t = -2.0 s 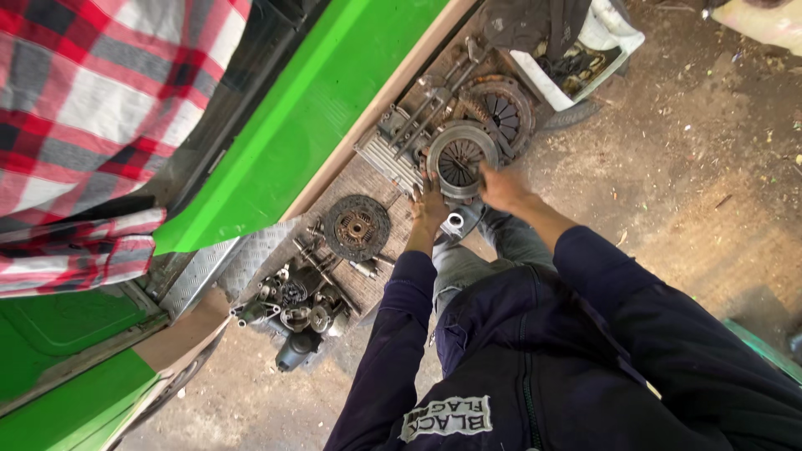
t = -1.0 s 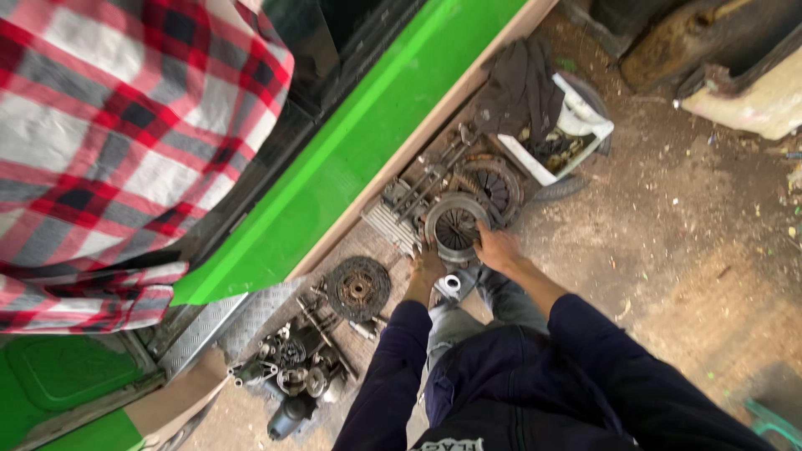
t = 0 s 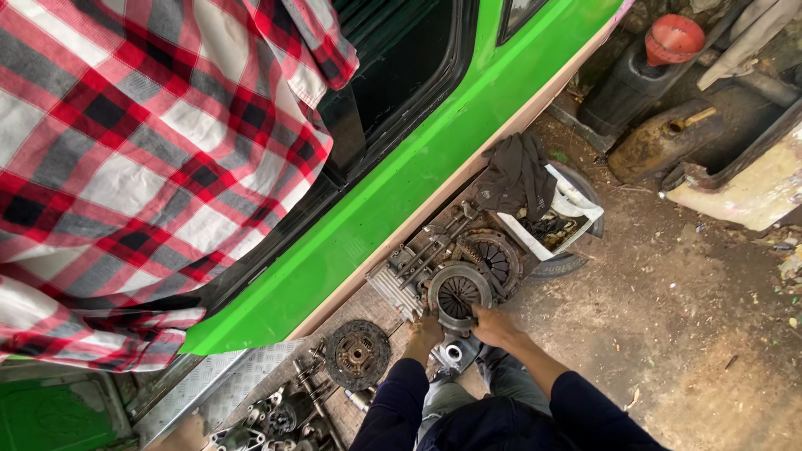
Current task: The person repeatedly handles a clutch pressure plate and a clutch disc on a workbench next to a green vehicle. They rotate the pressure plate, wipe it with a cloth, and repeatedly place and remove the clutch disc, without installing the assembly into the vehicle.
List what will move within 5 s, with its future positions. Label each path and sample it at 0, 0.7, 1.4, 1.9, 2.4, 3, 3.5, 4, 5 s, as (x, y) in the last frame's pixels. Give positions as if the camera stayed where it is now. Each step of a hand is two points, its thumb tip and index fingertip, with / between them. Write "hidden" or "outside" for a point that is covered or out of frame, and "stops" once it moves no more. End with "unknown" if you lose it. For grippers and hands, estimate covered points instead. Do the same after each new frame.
right hand: (470, 327)/(473, 302) (476, 324)/(479, 297) (475, 327)/(478, 310) (475, 333)/(479, 318) (477, 324)/(481, 311) stops

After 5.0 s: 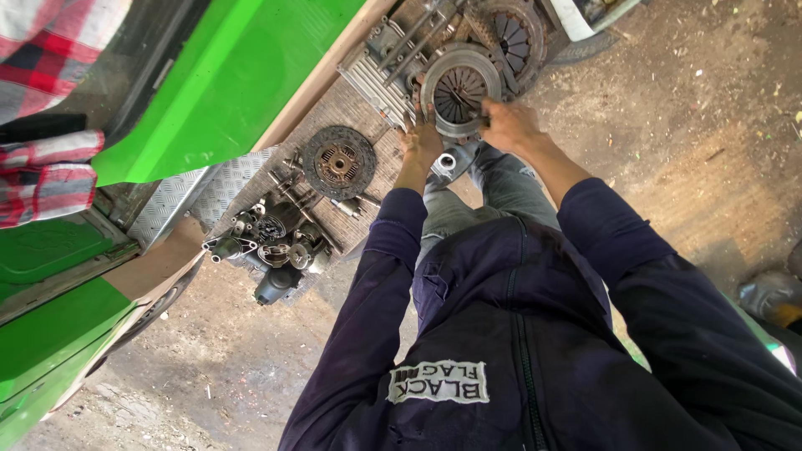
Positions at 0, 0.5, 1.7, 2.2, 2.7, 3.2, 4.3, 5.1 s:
dark-handled metal scraping tool: (479, 116) (481, 121) (471, 102) (472, 100) (467, 102) (470, 106) (467, 111) (474, 111)

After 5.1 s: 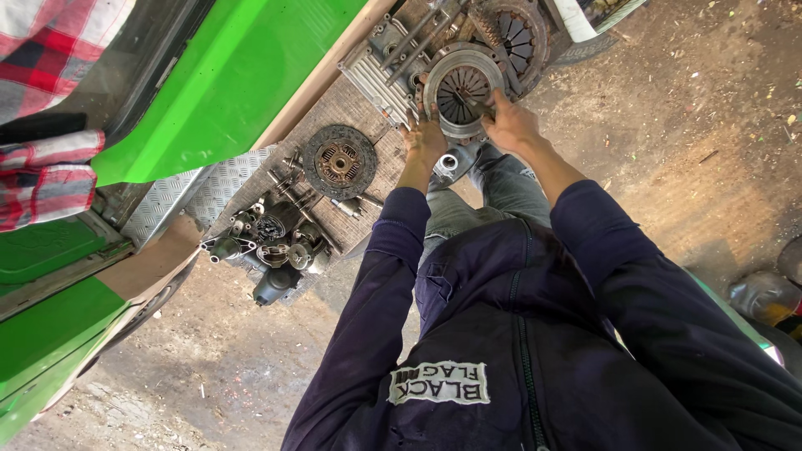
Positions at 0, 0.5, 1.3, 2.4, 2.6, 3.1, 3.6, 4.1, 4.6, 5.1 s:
dark-handled metal scraping tool: (482, 108) (483, 94) (488, 101) (479, 108) (489, 99) (478, 113) (473, 130) (468, 122) (483, 124) (492, 126)
right hand: (479, 124)/(485, 109) (476, 109)/(482, 96) (481, 115)/(488, 98) (475, 120)/(483, 108) (479, 114)/(485, 104) (480, 115)/(486, 106) (476, 136)/(482, 128) (474, 130)/(481, 118) (489, 131)/(495, 123) (493, 137)/(501, 118)

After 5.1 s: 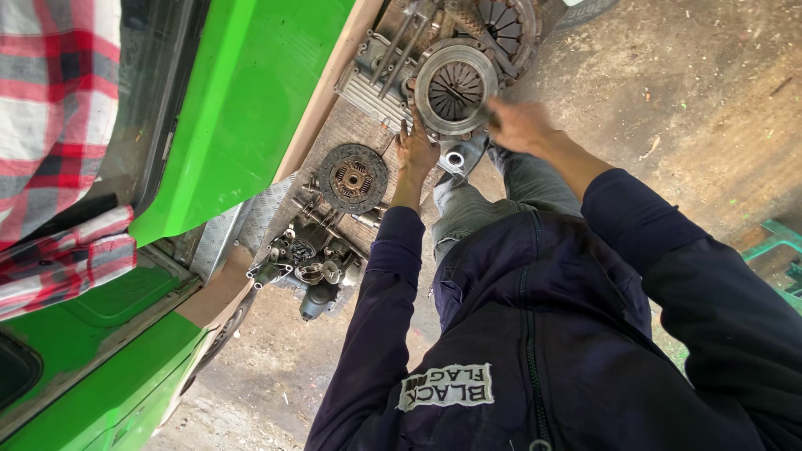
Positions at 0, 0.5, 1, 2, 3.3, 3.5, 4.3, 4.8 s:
dark-handled metal scraping tool: (487, 115) (497, 114) (495, 108) (471, 103) (487, 105) (485, 87) (477, 89) (479, 99)
right hand: (490, 127)/(495, 105) (489, 126)/(497, 114) (483, 124)/(493, 106) (464, 113)/(470, 104) (482, 118)/(494, 108) (481, 103)/(492, 88) (470, 92)/(485, 71) (481, 99)/(492, 81)

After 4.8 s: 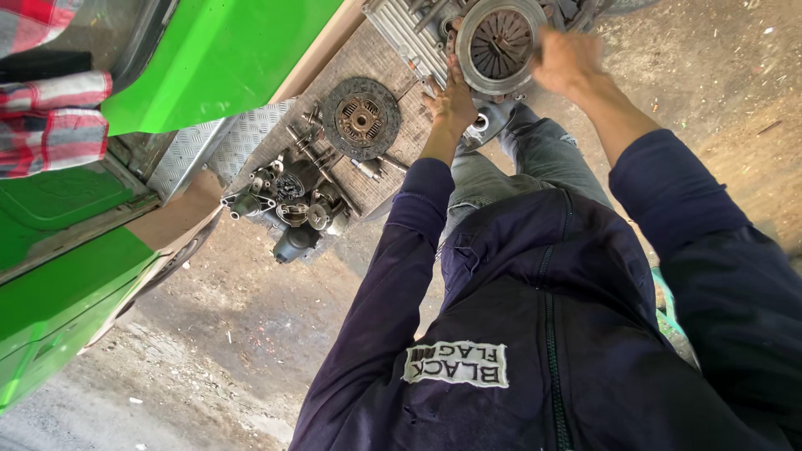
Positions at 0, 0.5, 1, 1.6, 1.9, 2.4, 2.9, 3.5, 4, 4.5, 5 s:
round steel clutch pressure plate: (501, 44) (505, 40) (508, 32) (507, 36) (503, 46) (510, 41) (502, 52) (502, 52) (502, 49) (487, 69) (488, 71)
dark-handled metal scraping tool: (533, 58) (527, 55) (536, 62) (548, 72) (574, 65) outside outside outside outside hidden hidden
dark grey-brown cloth: hidden hidden hidden hidden outside outside outside outside outside outside (536, 3)
left hand: (468, 106)/(452, 55) (477, 105)/(456, 50) (488, 99)/(456, 48) (480, 103)/(460, 50) (476, 108)/(458, 50) (499, 54)/(477, 17) outside outside (478, 39)/(462, 24) (454, 105)/(443, 97) (458, 97)/(447, 99)
right hand: (535, 59)/(551, 42) (533, 68)/(552, 53) (531, 32)/outside (545, 82)/(558, 76) (579, 73)/(591, 64) outside outside outside outside (490, 51)/(464, 40) (492, 76)/(456, 83)

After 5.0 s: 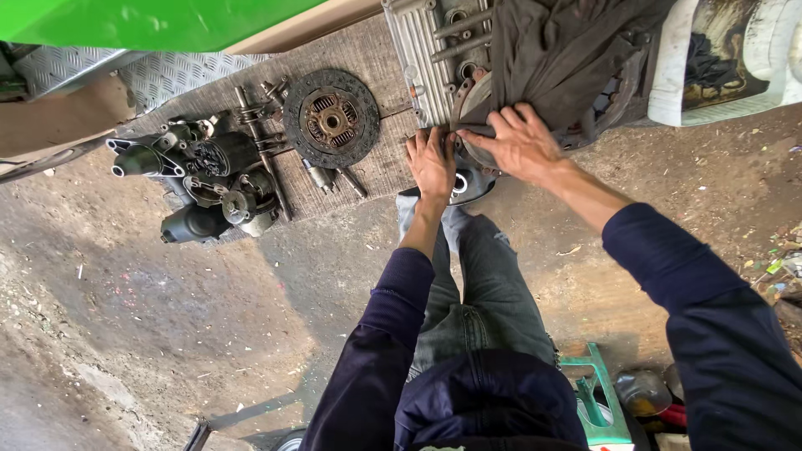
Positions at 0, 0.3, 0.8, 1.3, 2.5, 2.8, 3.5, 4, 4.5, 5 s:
round steel clutch pressure plate: (494, 115) (496, 103) (507, 109) (500, 122) (515, 118) stops
dark grey-brown cloth: (564, 63) (559, 65) (574, 54) (566, 59) (625, 77) (606, 106) (591, 100) (607, 94) (599, 105) (579, 100)
right hand: (499, 129)/(457, 119) (499, 129)/(460, 116) (482, 112)/(481, 78) (479, 120)/(472, 88) (559, 135)/(566, 93) (530, 197)/(520, 157) (484, 160)/(464, 130) (498, 108)/(508, 68) (540, 193)/(541, 144) (510, 171)/(485, 139)

